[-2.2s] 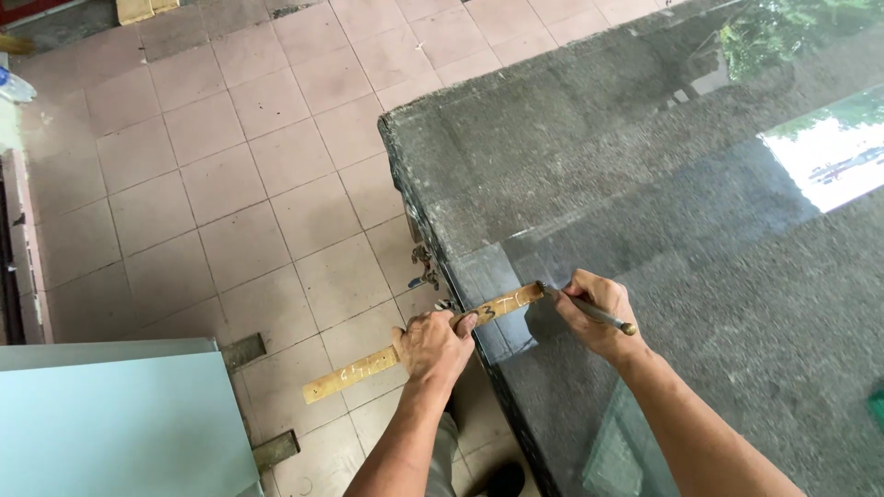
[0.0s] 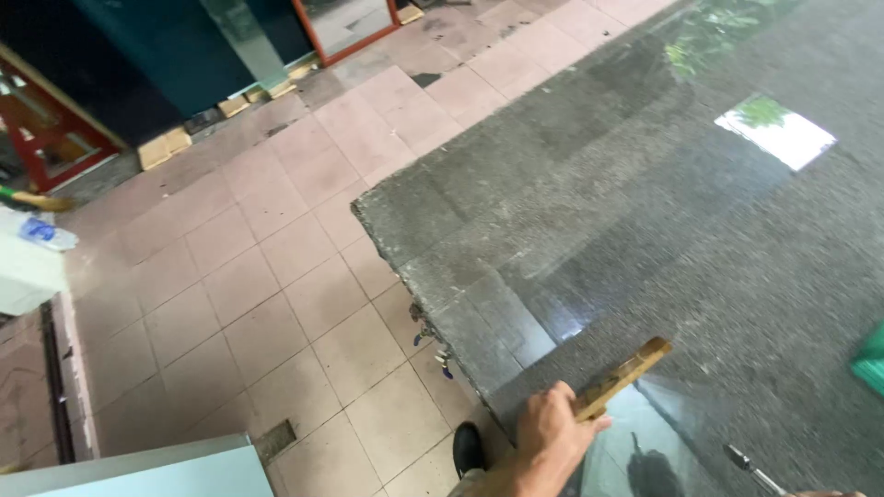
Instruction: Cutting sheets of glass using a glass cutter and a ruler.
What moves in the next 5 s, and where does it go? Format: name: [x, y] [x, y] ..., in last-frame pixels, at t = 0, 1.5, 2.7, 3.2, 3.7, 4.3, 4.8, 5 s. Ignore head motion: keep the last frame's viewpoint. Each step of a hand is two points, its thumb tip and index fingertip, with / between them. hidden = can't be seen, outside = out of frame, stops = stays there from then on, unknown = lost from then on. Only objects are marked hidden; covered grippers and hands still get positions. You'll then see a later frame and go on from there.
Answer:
wooden ruler: [587, 403] [409, 391] [359, 397] [631, 428] [390, 377] [394, 353] [401, 364] [410, 381]
metal glass cutter: [762, 478] [550, 325] hidden hidden hidden [524, 288] [534, 301] [550, 318]
left hand: [612, 417]/[579, 404] [450, 359]/[442, 370] [393, 399]/[392, 403] [636, 450]/[618, 432] [431, 336]/[421, 359] [435, 321]/[420, 342] [442, 330]/[429, 349] [450, 346]/[438, 366]
right hand: [785, 474]/[794, 479] [522, 319]/[537, 323] unknown

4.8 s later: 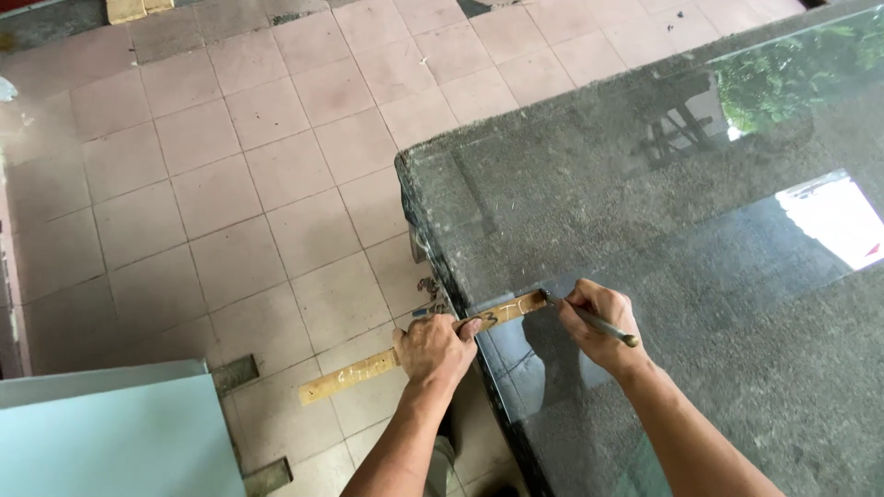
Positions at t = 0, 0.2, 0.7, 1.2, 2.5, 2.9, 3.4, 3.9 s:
wooden ruler: [423, 348] [430, 370] [471, 446] [468, 318] [412, 354] [421, 345] [421, 348] [440, 399]
metal glass cutter: [593, 319] [608, 344] [634, 429] outside [695, 434] [604, 317] [594, 311] [622, 371]
left hand: [478, 323]/[456, 337] [485, 343]/[463, 359] [515, 421]/[479, 422] [488, 339]/[470, 334] [463, 320]/[442, 339] [475, 317]/[450, 329] [477, 318]/[450, 337] [496, 371]/[472, 386]
right hand: [563, 307]/[576, 313] [576, 327]/[589, 337] [611, 414]/[624, 421] [664, 495]/outside [656, 404]/[659, 407] [572, 303]/[581, 311] [563, 298]/[576, 303] [588, 356]/[603, 361]

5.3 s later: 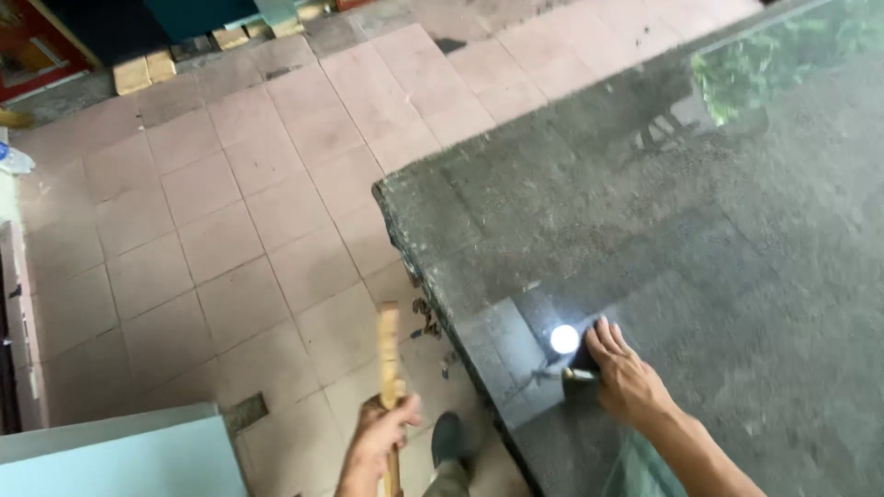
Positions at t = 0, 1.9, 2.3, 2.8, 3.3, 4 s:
wooden ruler: [391, 400] [387, 378] [382, 375] [386, 376] [386, 379] [418, 465]
metal glass cutter: [587, 376] [765, 242] [573, 316] [541, 318] [542, 329] [595, 427]
long clear glass strip: [622, 315] [584, 314] stops
left hand: [414, 395]/[410, 398] [432, 345]/[416, 359] [431, 339]/[414, 357] [433, 340]/[414, 361] [436, 348]/[423, 362] [471, 426]/[455, 445]
right hand: [618, 370]/[594, 324] [738, 263]/[732, 274] [546, 309]/[540, 308] [510, 308]/[521, 316] [513, 320]/[526, 323] [560, 406]/[578, 410]

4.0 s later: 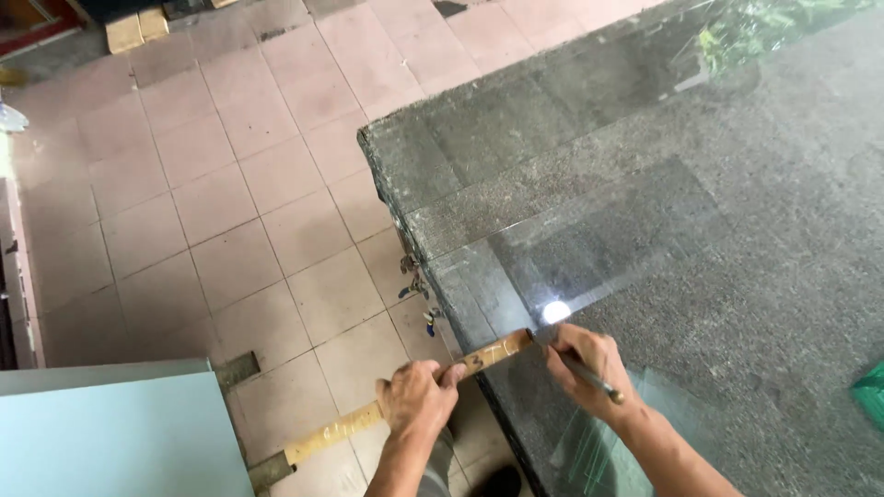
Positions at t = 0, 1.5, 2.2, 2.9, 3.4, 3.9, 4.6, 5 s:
wooden ruler: [409, 396] [435, 314] [381, 307] [385, 303] [388, 305] [392, 320] [443, 357] [402, 318]
metal glass cutter: [580, 369] [731, 450] [683, 229] [552, 257] [539, 263] [548, 281] [628, 367] [592, 321]
long clear glass strip: [580, 258] [580, 258] [560, 282] [566, 284] [566, 284] [566, 284] [566, 284] [525, 306]
left hand: [462, 365]/[445, 382] [455, 315]/[440, 333] [424, 278]/[407, 300] [434, 278]/[415, 295] [436, 278]/[416, 297] [441, 295]/[423, 313] [476, 362]/[441, 368] [427, 320]/[423, 328]
right hand: [548, 349]/[565, 353] [699, 443]/[707, 449] [653, 257]/[695, 250] [525, 246]/[524, 252] [510, 253]/[522, 262] [521, 271]/[535, 278] [586, 345]/[587, 348] [607, 317]/[592, 271]

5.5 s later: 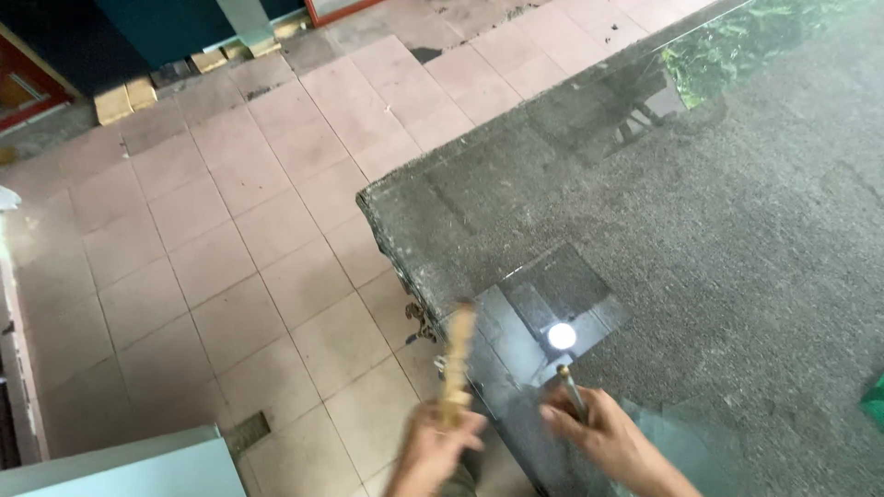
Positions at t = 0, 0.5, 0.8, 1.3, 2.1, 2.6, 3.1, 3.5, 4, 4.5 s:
wooden ruler: [452, 393] [397, 396] [407, 381] [408, 372] [408, 370] [434, 442] [462, 375] [419, 398] [501, 412] [411, 410]
metal glass cutter: [575, 399] [773, 458] [670, 351] [562, 313] [557, 317] [600, 393] [648, 364] [581, 399] [690, 434] [795, 468]
long clear glass strip: [541, 318] [541, 318] [541, 318] [541, 318] [541, 318] [541, 318] [541, 318] [525, 370] [528, 355] [528, 355]
small cut glass piece: [532, 439] [672, 459] hidden hidden hidden hidden hidden hidden hidden hidden
small cut glass piece: hidden hidden hidden hidden hidden hidden hidden [456, 410] [564, 458] [664, 473]
left hand: [476, 420]/[471, 419] [438, 355]/[425, 375] [449, 344]/[434, 366] [454, 340]/[436, 359] [454, 341]/[441, 353] [484, 407]/[467, 423] [493, 374]/[463, 386] [446, 397]/[444, 403] [519, 444]/[513, 442] [405, 416]/[418, 422]
right hand: [559, 413]/[557, 406] [744, 456]/[758, 462] [644, 335]/[630, 354] [536, 308]/[539, 309] [530, 311]/[544, 313] [569, 382]/[587, 385] [643, 375]/[624, 340] [593, 398]/[565, 350] [585, 443]/[587, 437] [753, 478]/[780, 471]

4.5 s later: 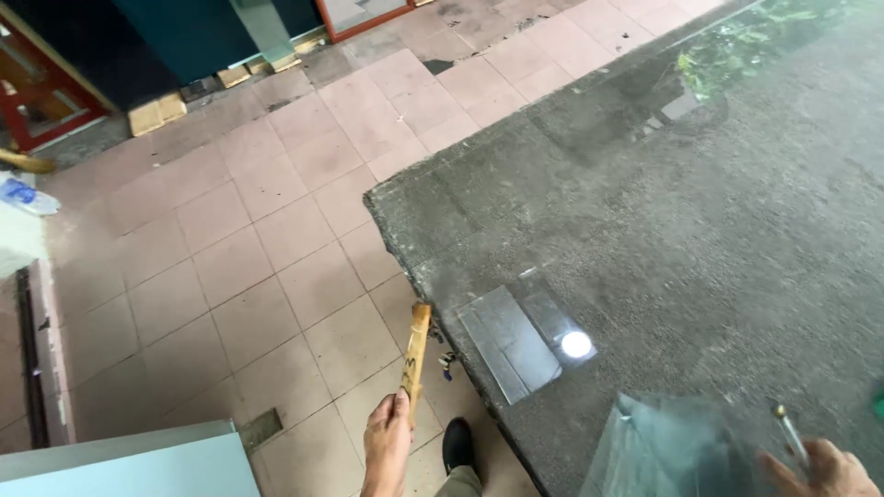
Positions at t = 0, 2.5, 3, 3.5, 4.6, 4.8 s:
wooden ruler: [409, 387] hidden hidden [394, 420] [394, 334] [393, 335]
metal glass cutter: [794, 440] hidden [534, 338] [538, 309] [555, 279] [552, 279]
long clear glass strip: [526, 335] [526, 335] [526, 335] [498, 317] [491, 320] [491, 320]
right hand: [751, 451]/[779, 444] [397, 264]/[417, 255] [515, 332]/[517, 328] [532, 324]/[554, 307] [523, 274]/[521, 275] [522, 274]/[520, 279]

